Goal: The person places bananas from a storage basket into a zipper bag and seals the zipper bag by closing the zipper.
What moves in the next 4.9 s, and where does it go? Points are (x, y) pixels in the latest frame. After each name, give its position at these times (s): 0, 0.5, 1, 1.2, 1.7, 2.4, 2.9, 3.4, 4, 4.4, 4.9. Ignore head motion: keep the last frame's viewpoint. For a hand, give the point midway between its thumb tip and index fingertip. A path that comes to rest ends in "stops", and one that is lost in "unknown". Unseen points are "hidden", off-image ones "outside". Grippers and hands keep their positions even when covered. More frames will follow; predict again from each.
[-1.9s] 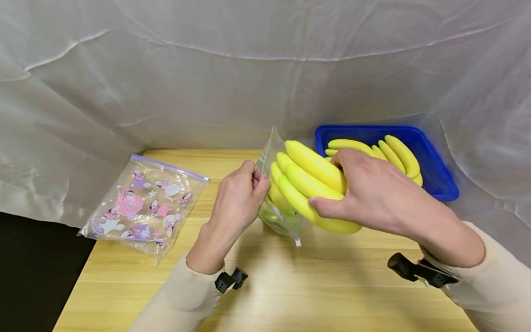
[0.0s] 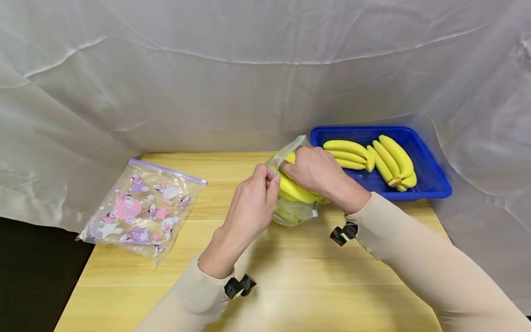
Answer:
clear zipper bag with green print: (293, 188) (288, 182) (288, 183) (288, 182) (286, 180) (286, 183) (275, 198) (271, 196) (280, 186) (274, 183) (272, 200)
bunch of yellow bananas: (298, 183) (288, 173) (285, 174) (286, 174) (284, 174) (284, 180) (274, 199) (269, 195) (277, 190) (274, 185) (271, 210)
left hand: (277, 180) (273, 178) (266, 175) (267, 175) (264, 175) (256, 171) (250, 166) (239, 157) (239, 154) (226, 166) (221, 177)
right hand: (295, 166) (287, 170) (288, 166) (288, 164) (287, 180) (324, 179) (282, 154) (303, 196) (323, 163) (337, 159) (330, 171)

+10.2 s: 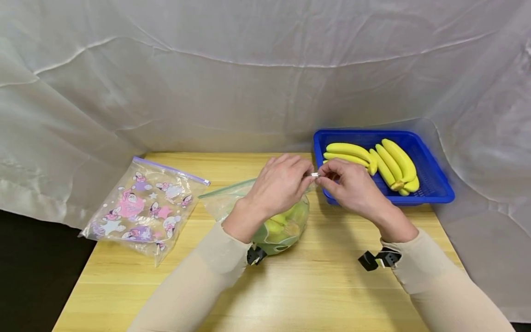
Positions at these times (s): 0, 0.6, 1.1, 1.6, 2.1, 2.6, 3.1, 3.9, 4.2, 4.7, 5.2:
clear zipper bag with green print: (274, 217) (274, 217) (275, 217) (275, 216) (276, 215) (278, 215) (279, 212) (280, 210) stops
left hand: (315, 177) (312, 177) (308, 179) (304, 178) (300, 178) (299, 179) (288, 176) (277, 173) (274, 173) (265, 173) (251, 170)
right hand: (319, 180) (323, 179) (321, 178) (324, 178) (319, 179) (319, 179) (324, 177) (328, 174) (322, 174) (324, 173) (329, 171)

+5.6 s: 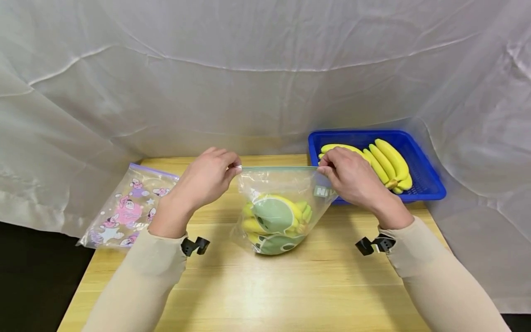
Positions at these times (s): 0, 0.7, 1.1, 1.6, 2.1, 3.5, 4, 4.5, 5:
clear zipper bag with green print: (279, 207) (276, 205) (277, 204) (270, 194) (265, 186) (266, 208) (269, 196) (279, 181) (279, 180)
bunch of yellow bananas: (280, 210) (277, 209) (280, 207) (270, 196) (266, 184) (267, 194) (270, 182) (277, 167) (276, 165)
left hand: (241, 169) (240, 165) (269, 193) (256, 180) (253, 168) (262, 210) (257, 192) (259, 199) (248, 204)
right hand: (323, 169) (321, 168) (316, 163) (315, 166) (286, 196) (269, 212) (268, 222) (280, 201) (284, 200)

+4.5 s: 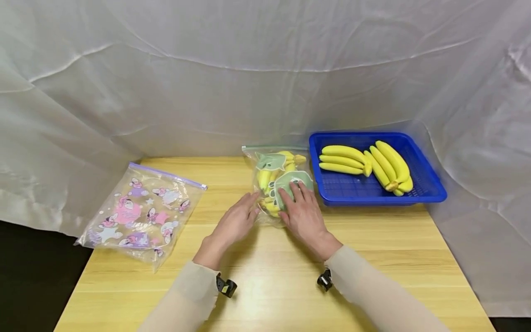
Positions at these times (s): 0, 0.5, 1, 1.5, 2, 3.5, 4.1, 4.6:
clear zipper bag with pink cartoon print: (141, 215) (141, 215) (141, 215) (141, 213) (150, 211) (190, 223) (196, 229) (196, 227)
left hand: (259, 200) (248, 204) (230, 206) (190, 199) (201, 208) (214, 218) (229, 223) (231, 227)
right hand: (281, 202) (284, 201) (288, 200) (286, 201) (285, 202) (279, 203) (270, 206) (268, 209)

